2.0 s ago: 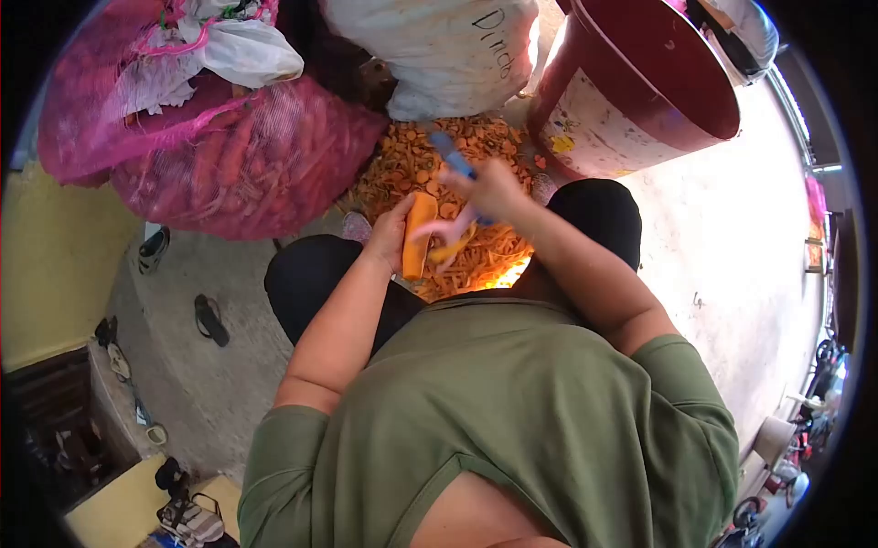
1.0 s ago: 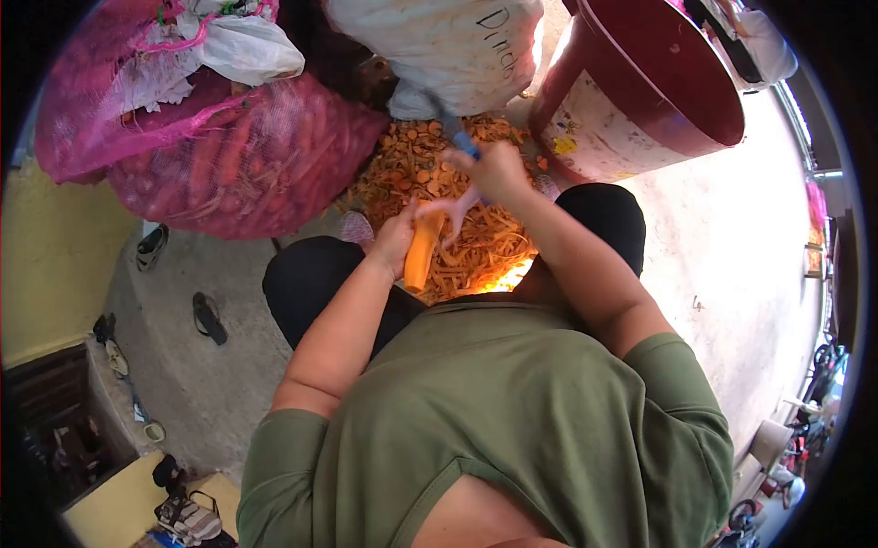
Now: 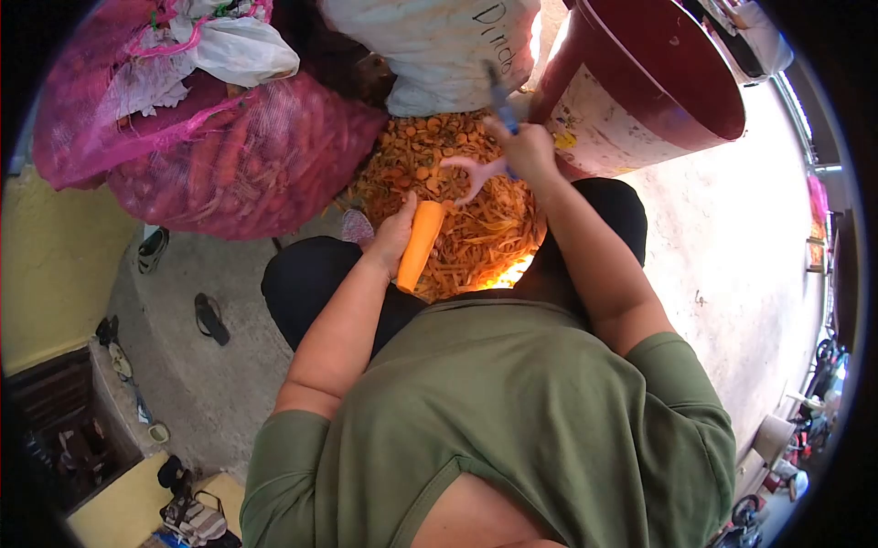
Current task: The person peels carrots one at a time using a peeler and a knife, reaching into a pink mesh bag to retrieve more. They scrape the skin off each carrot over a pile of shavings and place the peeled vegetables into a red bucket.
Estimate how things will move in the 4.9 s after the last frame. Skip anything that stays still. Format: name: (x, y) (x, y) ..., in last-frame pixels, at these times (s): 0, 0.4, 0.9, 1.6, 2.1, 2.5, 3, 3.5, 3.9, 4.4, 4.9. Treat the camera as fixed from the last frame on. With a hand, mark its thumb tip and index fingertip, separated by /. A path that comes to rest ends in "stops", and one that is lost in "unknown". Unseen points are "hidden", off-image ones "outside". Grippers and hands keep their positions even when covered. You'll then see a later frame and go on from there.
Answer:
pink Y-shaped peeler: (480, 171) (483, 170) (505, 217) (468, 195) (449, 170) (461, 165) (470, 221) (492, 177) (502, 156) (482, 182) (458, 229)
blue-handled knife: (503, 108) (506, 109) (493, 151) (469, 153) (463, 139) (491, 116) (479, 140) (514, 113) (533, 98) (499, 113) (461, 148)
thick peeled carrot: (420, 245) (417, 243) (408, 213) hidden hidden hidden hidden hidden hidden hidden hidden
slender carrot: hidden hidden hidden hidden hidden (238, 113) (440, 219) (440, 237) (434, 228) stops
left hand: (417, 196)/(440, 210) (412, 196)/(434, 210) (403, 163)/(421, 181) (223, 53)/(219, 55) (239, 64)/(222, 67) (229, 105)/(226, 109) (426, 201)/(443, 212) (435, 212)/(451, 223) (423, 206)/(440, 218) stops
right hand: (485, 124)/(507, 154) (487, 124)/(511, 151) (490, 178)/(526, 181) (481, 175)/(487, 175) (466, 159)/(469, 162) (481, 139)/(487, 148) (466, 180)/(490, 185) (496, 146)/(514, 154) (513, 130)/(526, 142) (488, 147)/(503, 157) (458, 182)/(478, 187)

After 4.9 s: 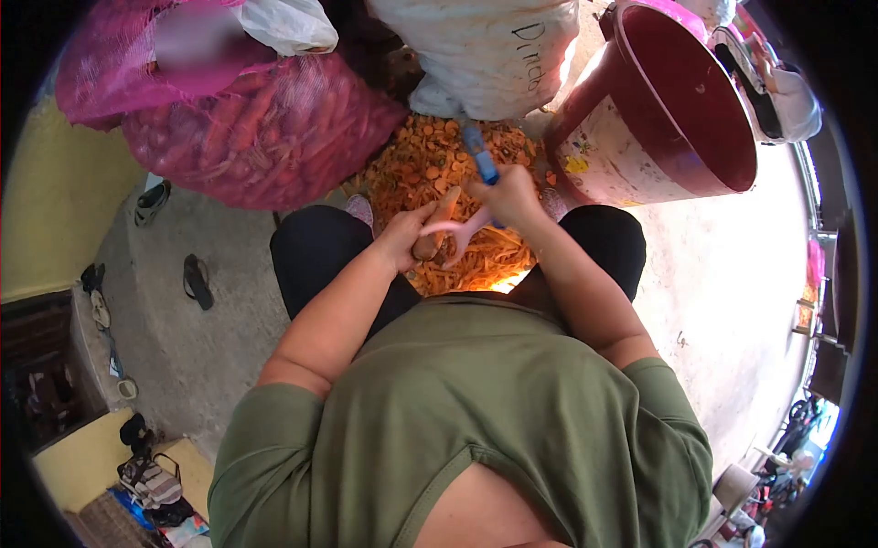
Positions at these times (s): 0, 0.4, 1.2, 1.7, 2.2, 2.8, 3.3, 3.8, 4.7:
pink Y-shaped peeler: (464, 232) (464, 234) (466, 228) (466, 235) (488, 194) (505, 183) (511, 173) (484, 198) (471, 219)
blue-handled knife: (480, 155) (475, 158) (485, 155) (472, 157) (517, 124) (534, 123) (547, 116) (507, 128) (481, 143)
right hand: (472, 187)/(490, 194) (467, 192)/(489, 195) (477, 178)/(493, 189) (469, 187)/(484, 192) (501, 157)/(513, 168) (517, 149)/(531, 162) (531, 143)/(540, 154) (492, 166)/(504, 174) (477, 174)/(494, 183)

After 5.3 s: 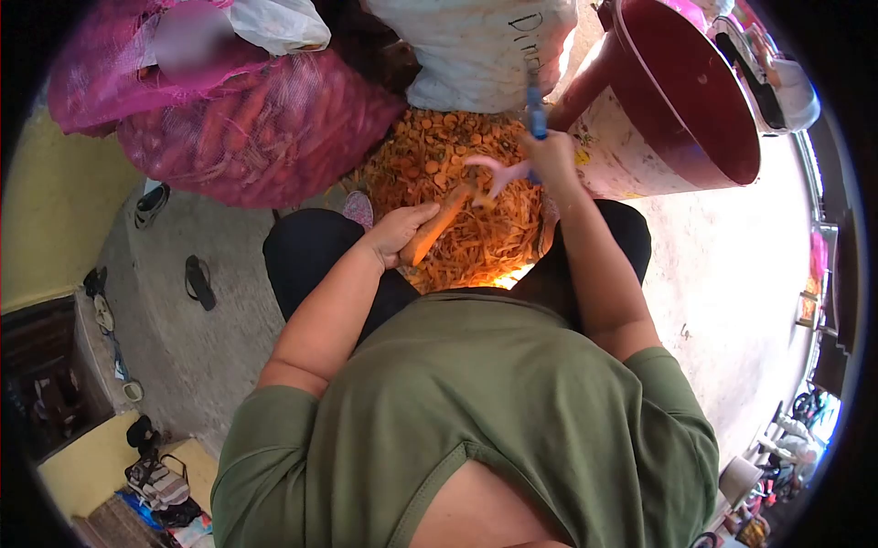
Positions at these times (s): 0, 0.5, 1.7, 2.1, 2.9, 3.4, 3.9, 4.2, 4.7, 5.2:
pink Y-shaped peeler: (502, 174) (488, 187) (497, 183) (509, 167) (470, 218) (471, 216) (489, 191) (461, 233) stops
blue-handled knife: (535, 108) (515, 115) (520, 115) (544, 108) (474, 143) (476, 140) (505, 122) (467, 153) (458, 155) (455, 155)
right hand: (516, 136)/(524, 149) (487, 160)/(503, 169) (512, 142)/(523, 155) (526, 136)/(539, 148) (472, 173)/(489, 178) (476, 167)/(491, 173) (493, 151)/(508, 163) (464, 179)/(482, 183) (463, 186)/(481, 188) (459, 186)/(476, 189)

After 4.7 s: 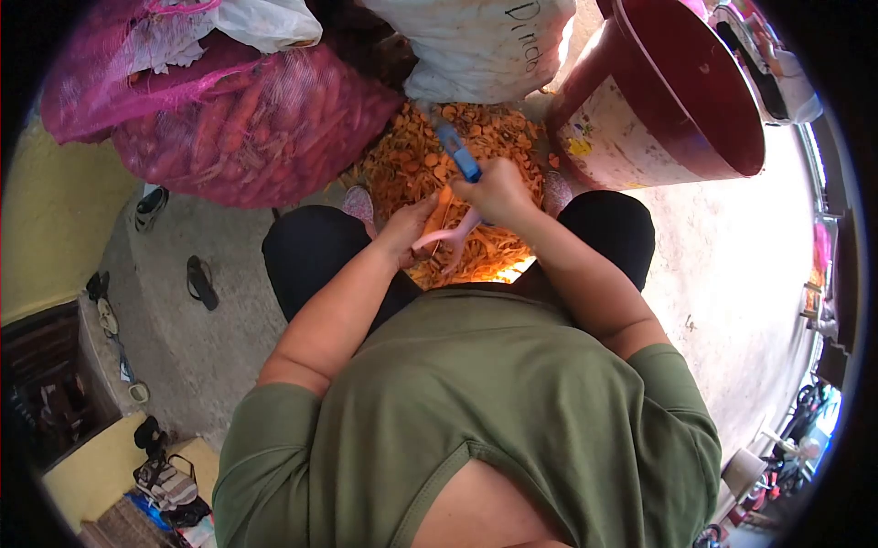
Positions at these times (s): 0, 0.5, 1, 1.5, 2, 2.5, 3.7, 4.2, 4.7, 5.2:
pink Y-shaped peeler: (458, 234) (456, 234) (461, 230) (478, 197) (513, 157) (499, 246) (469, 224) (493, 241) (493, 207) (491, 171)
blue-handled knife: (456, 149) (452, 149) (457, 146) (492, 122) (548, 100) (467, 188) (450, 164) (462, 184) (476, 181) (536, 111)
slender carrot: (436, 221) (437, 220) (442, 221) (439, 229) (438, 225) (420, 209) (451, 193) (422, 185) (415, 197) (427, 197)
left hand: (433, 195)/(448, 208) (432, 197)/(446, 210) (439, 194)/(453, 206) (439, 198)/(452, 209) (436, 201)/(447, 211) (435, 189)/(436, 188) (460, 205)/(453, 195) (437, 187)/(420, 182) (422, 168)/(440, 183) (445, 200)/(442, 172)
right hand: (460, 181)/(480, 182) (457, 181)/(475, 184) (458, 181)/(480, 183) (485, 155)/(500, 163) (527, 120)/(542, 139) (487, 211)/(499, 207) (471, 204)/(484, 191) (477, 207)/(496, 205) (494, 202)/(504, 205) (510, 145)/(525, 147)

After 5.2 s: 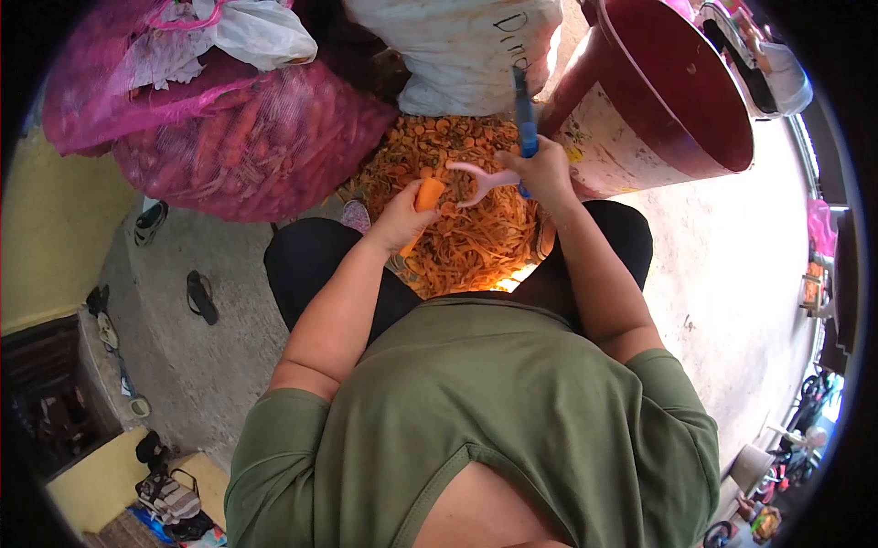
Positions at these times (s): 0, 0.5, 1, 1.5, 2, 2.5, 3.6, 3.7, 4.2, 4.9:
pink Y-shaped peeler: (484, 181) (500, 172) (485, 184) (485, 210) (483, 210) (459, 191) stops
blue-handled knife: (525, 121) (531, 117) (517, 123) (496, 148) (477, 149) (448, 139) (448, 143) (445, 145) (446, 135) (442, 142)
slender carrot: (423, 208) (438, 209) (423, 217) (590, 46) hidden hidden hidden hidden hidden hidden
pink mesh bag of carrots with white stuffing: (137, 59) (137, 59) (137, 59) (137, 59) (137, 59) (137, 59) (154, 42) (158, 35) (148, 41) (147, 56)
left hand: (441, 211)/(437, 184) (443, 220)/(440, 189) (426, 183)/(438, 195) (574, 23)/(588, 26) (237, 48)/(232, 44) (259, 9)/(251, 16) (238, 15)/(218, 0) outside outside (203, 48)/(207, 46)
right hand: (502, 155)/(516, 156) (515, 150)/(531, 151) (501, 157)/(516, 161) (495, 183)/(512, 178) (487, 186)/(501, 177) (460, 167)/(472, 158) (467, 171)/(477, 162) (463, 173)/(474, 165) (461, 160)/(472, 154) (463, 170)/(473, 160)

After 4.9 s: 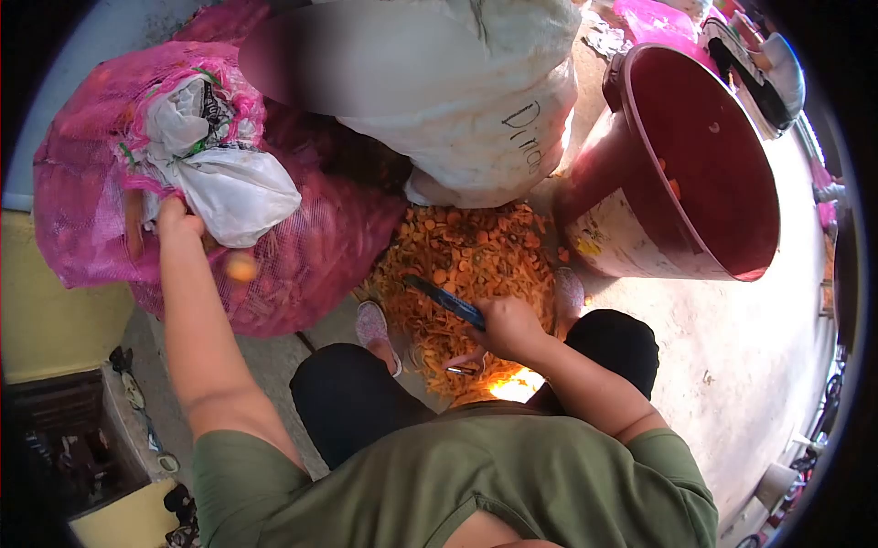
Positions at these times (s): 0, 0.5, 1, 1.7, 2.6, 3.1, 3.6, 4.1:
pink Y-shaped peeler: (471, 358) (474, 346) (493, 320) (492, 324) (490, 335) (493, 339) (488, 385) (536, 297)
blue-handled knife: (450, 301) (465, 288) (498, 251) (490, 256) (489, 270) (496, 270) (517, 305) (589, 239)
large brownish carrot: hidden hidden hidden hidden hidden (228, 268) (430, 355) (454, 380)
left hand: (181, 181)/(186, 175) (168, 126)/(173, 128) (176, 128)/(181, 122) (173, 120)/(185, 119) (159, 147)/(140, 163) (210, 291)/(233, 263) (409, 353)/(432, 340) (431, 376)/(449, 370)
right hand: (472, 335)/(483, 320) (482, 316)/(494, 302) (506, 291)/(520, 283) (499, 297)/(513, 288) (499, 306)/(510, 296) (507, 312)/(516, 298) (492, 345)/(513, 347) (561, 265)/(568, 272)

